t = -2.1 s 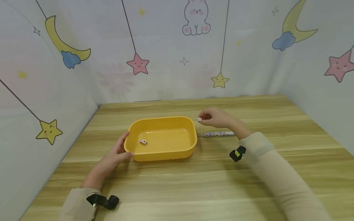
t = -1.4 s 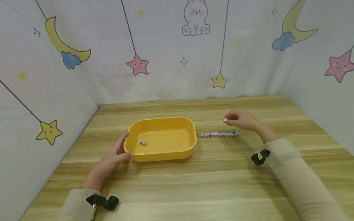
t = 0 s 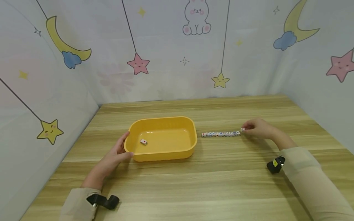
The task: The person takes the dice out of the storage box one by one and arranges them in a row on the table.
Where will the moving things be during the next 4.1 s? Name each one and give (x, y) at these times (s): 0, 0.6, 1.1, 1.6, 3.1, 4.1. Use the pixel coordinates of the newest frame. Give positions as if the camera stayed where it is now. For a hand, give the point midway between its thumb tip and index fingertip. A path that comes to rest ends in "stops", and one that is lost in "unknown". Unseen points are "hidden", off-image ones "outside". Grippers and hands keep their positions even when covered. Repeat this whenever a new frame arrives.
right hand: (238, 130) (238, 133) (237, 133) (237, 133) (203, 117) (167, 124)

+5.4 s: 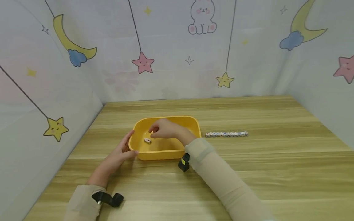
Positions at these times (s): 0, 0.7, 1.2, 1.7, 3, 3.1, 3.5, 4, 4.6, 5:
small white die: (149, 141) (149, 141) (149, 141) (149, 141) (155, 133) (157, 132) (167, 128) (184, 123) (217, 118) (235, 123)
right hand: (148, 134) (144, 139) (146, 139) (146, 140) (152, 134) (154, 133) (164, 130) (181, 125) (212, 121) (229, 124)

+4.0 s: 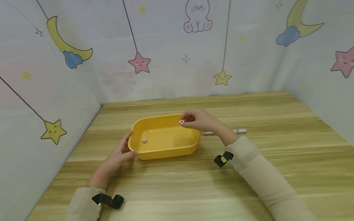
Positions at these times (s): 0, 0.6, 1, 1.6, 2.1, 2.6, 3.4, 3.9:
small white die: (181, 122) (214, 117) (232, 121) (246, 125) (248, 129) stops
right hand: (178, 124) (210, 119) (227, 122) (240, 125) (243, 129) (243, 131) (236, 121) (215, 116)

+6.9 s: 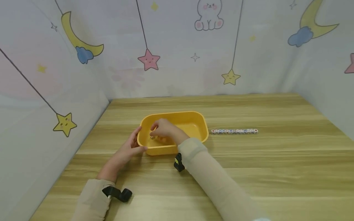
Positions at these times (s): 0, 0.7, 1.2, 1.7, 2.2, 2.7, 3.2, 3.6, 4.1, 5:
small white die: (152, 137) (152, 136) (152, 136) (150, 134) (160, 125) (178, 117) (212, 110) (238, 112) (259, 120) (260, 129)
right hand: (148, 133) (149, 135) (150, 137) (148, 136) (157, 126) (175, 119) (208, 111) (233, 114) (253, 121) (255, 130)

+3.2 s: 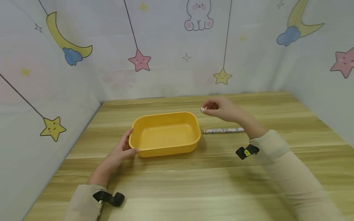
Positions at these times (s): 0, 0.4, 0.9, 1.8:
small white die: (203, 110) (228, 112) (250, 119) (251, 128)
right hand: (199, 111) (224, 113) (244, 120) (247, 128)

